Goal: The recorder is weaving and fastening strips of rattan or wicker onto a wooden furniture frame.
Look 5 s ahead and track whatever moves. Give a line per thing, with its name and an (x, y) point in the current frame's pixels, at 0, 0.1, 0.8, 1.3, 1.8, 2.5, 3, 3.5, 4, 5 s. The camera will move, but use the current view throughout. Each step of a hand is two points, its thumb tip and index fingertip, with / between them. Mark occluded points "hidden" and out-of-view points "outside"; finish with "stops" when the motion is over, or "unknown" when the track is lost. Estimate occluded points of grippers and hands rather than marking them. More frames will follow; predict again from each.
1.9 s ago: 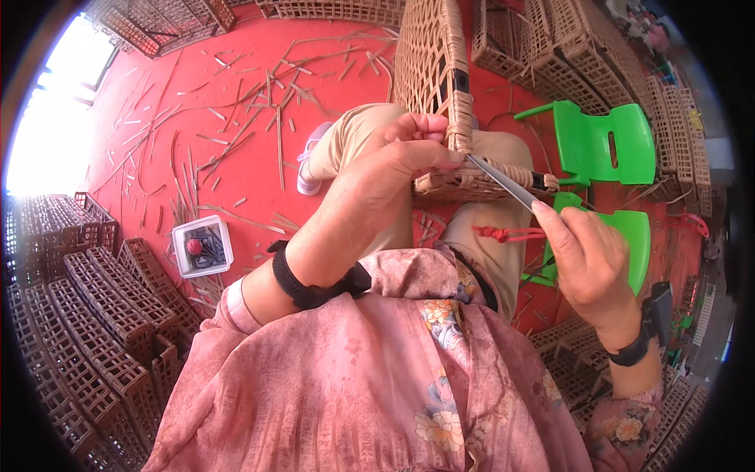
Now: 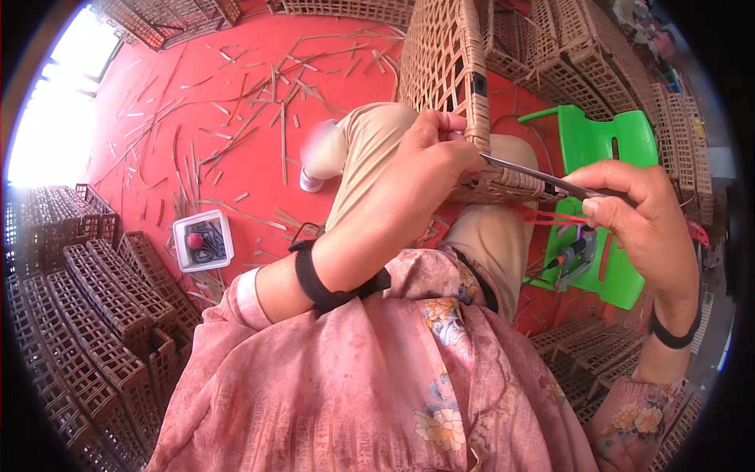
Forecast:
woven rattan furniture frame: (446, 83) (444, 82) (448, 81) (448, 81) (449, 79) (443, 74) (437, 74) (445, 81) (473, 77) (446, 93)
metal weaving tool with red cord: (554, 181) (552, 179) (550, 189) (612, 182) (545, 222) (561, 185) (528, 213) (565, 221) (565, 235) (579, 163)
gray pneumatic nail gun: (576, 256) (576, 256) (576, 256) (576, 256) (576, 256) (576, 256) (576, 256) (576, 256) (576, 256) (608, 219)
left hand: (473, 159)/(462, 135) (476, 158)/(461, 130) (493, 195)/(464, 130) (479, 197)/(469, 131) (476, 195)/(465, 129) (483, 203)/(468, 131) (484, 196)/(467, 122) (464, 198)/(447, 126) (440, 192)/(436, 166) (427, 207)/(435, 164)
right hand: (593, 207)/(572, 192) (591, 205)/(568, 192) (587, 218)/(567, 197) (631, 237)/(616, 208) (568, 264)/(562, 245) (592, 208)/(576, 183) (546, 247)/(549, 218) (573, 265)/(575, 234) (555, 234)/(556, 233) (575, 215)/(583, 221)

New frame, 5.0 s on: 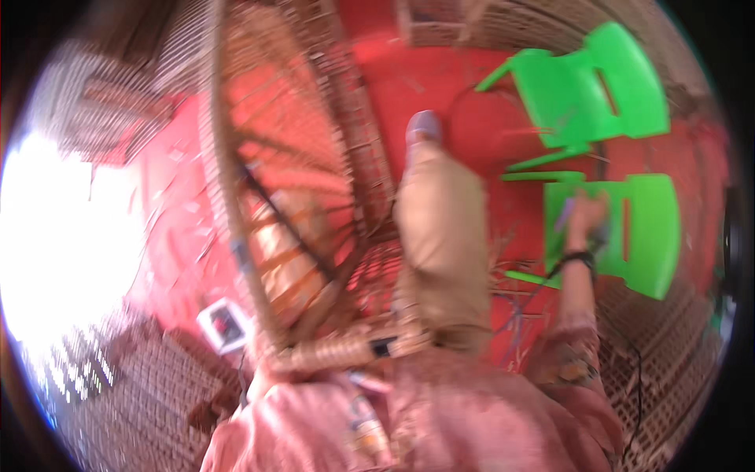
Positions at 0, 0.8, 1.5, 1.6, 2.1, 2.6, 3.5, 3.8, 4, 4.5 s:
woven rattan furniture frame: (301, 177) (267, 227) (206, 200) (210, 198) (221, 206) (220, 202) (222, 220) (222, 222) (211, 227) (211, 249)
gray pneumatic nail gun: (593, 230) (596, 258) outside outside (196, 459) (182, 446) (197, 450) (213, 446) (239, 462) (540, 382)
left hand: (327, 316)/(306, 285) (324, 331)/(297, 311) (329, 344)/(308, 298) (332, 341)/(315, 299) (342, 342)/(319, 302) (342, 345)/(322, 303) (337, 344)/(318, 304) (333, 340)/(309, 297) (330, 338)/(283, 292) (314, 327)/(255, 290)
right hand: (573, 181)/(586, 183) (595, 234)/(604, 225) outside/(506, 454) outside/(475, 461) outside/(415, 471) outside/(360, 458) outside/(334, 444) outside/(354, 435) outside/(391, 447) (586, 388)/(591, 338)

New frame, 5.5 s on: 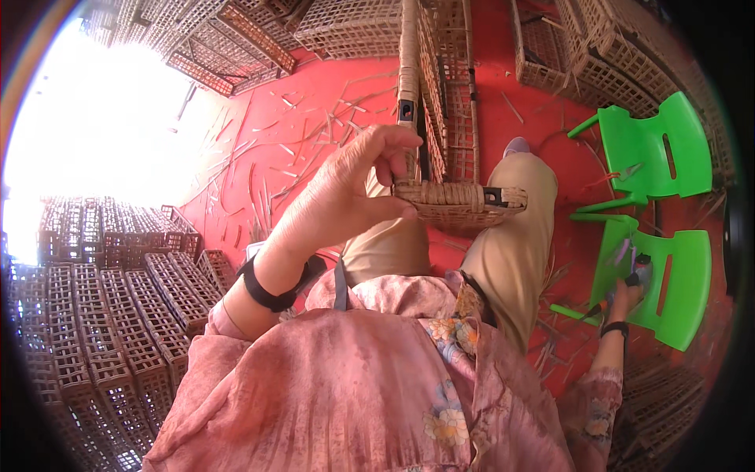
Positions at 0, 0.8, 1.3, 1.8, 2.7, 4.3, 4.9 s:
woven rattan furniture frame: (439, 106) (447, 61) (420, 62) (399, 76) (395, 134) (453, 71) (455, 69)
bunch of rattan strips: hidden hidden hidden hidden hidden (439, 127) (358, 69)
left hand: (409, 208)/(421, 144) (429, 77)/(406, 55) (338, 74)/(354, 35) (282, 63)/(286, 48) (344, 54)/(317, 52) (397, 126)/(397, 112) (358, 87)/(379, 102)
right hand: (624, 278)/(639, 284) (469, 223)/(494, 181) (391, 180)/(404, 140) (553, 81)/(553, 79) (416, 133)/(422, 101) (470, 89)/(474, 69) (475, 93)/(477, 71)

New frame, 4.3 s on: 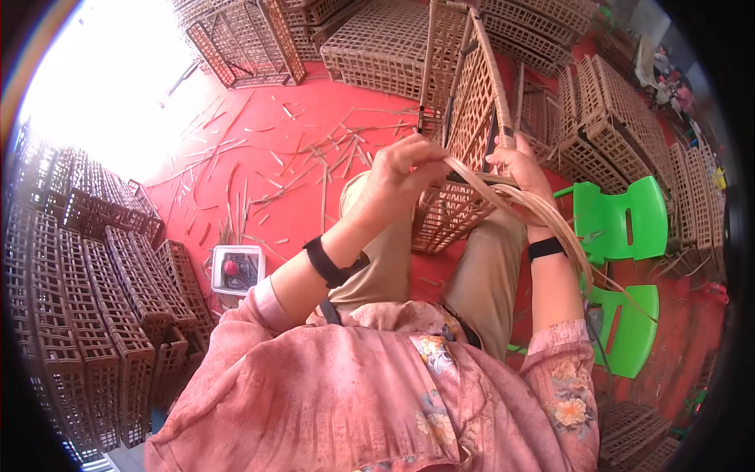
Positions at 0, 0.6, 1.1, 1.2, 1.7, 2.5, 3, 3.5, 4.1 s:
bunch of rattan strips: (478, 183) (445, 120) (473, 96) (464, 85) (519, 125) (431, 222) (433, 225) (434, 226) hidden
left hand: (444, 172)/(448, 161) (441, 134)/(452, 152) (440, 134)/(449, 155) (433, 125)/(443, 146) (439, 206)/(449, 207) (441, 300)/(434, 289) (445, 304)/(434, 293) (443, 299)/(436, 293) (452, 195)/(443, 160)
right hand: (493, 154)/(497, 137) (496, 159)/(500, 140) (492, 154)/(496, 139) (494, 153)/(498, 139) (479, 237)/(467, 225) (489, 195)/(470, 197) (472, 211)/(460, 223) (464, 201)/(455, 216) (472, 194)/(462, 211)

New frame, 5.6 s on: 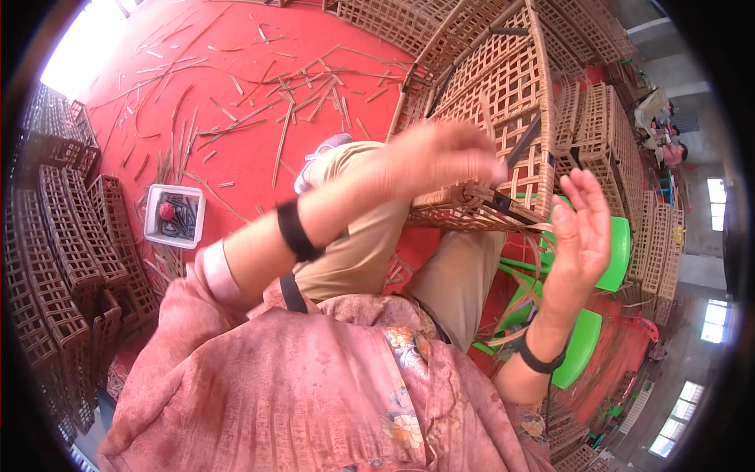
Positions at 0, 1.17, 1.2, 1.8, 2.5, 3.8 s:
woven rattan furniture frame: (481, 112) (501, 111) (495, 111) (532, 126) (499, 158) (446, 176)
bunch of rattan strips: (486, 118) hidden hidden (483, 214) stops
left hand: (498, 174)/(487, 153) (502, 231)/(499, 218) (502, 236)/(498, 225) (419, 334)/(447, 325) (402, 266)/(411, 238) (383, 229)/(374, 237)
right hand: (563, 205)/(584, 172) (533, 83)/(538, 77) (539, 84)/(538, 78) (597, 132)/(602, 106) (567, 121)/(579, 115) (509, 304)/(513, 304)

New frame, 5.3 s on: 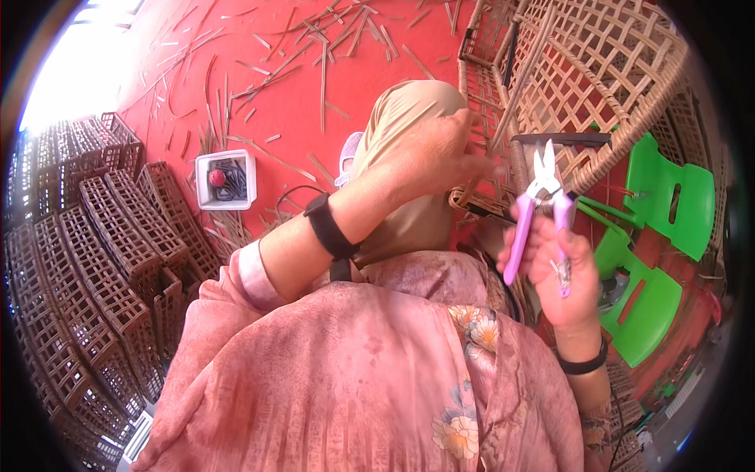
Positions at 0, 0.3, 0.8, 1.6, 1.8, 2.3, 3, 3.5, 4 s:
woven rattan furniture frame: (566, 88) (566, 88) (566, 88) (566, 88) (566, 88) (566, 88) (561, 110) (552, 105) (544, 81)
purple-handled snips: (543, 212) (499, 238) (501, 234) (495, 234) (496, 236) (494, 231) (612, 249) (599, 248) (592, 257)
bunch of rattan strips: (517, 94) (523, 136) (543, 123) (541, 102) (542, 106) (546, 106) hidden hidden hidden
left hand: (490, 157)/(472, 120) (472, 161)/(476, 152) (479, 169)/(476, 160) (488, 159)/(481, 151) (486, 156)/(479, 151) (492, 157)/(484, 151) (430, 204)/(438, 191) (431, 190)/(434, 189) (432, 197)/(430, 194)
right hand: (576, 235)/(521, 205) (519, 225)/(483, 244) (508, 224)/(483, 247) (477, 260)/(486, 244) (476, 256)/(484, 242) (472, 253)/(482, 242) (611, 241)/(605, 240) (608, 241)/(617, 257) (629, 185)/(632, 197)

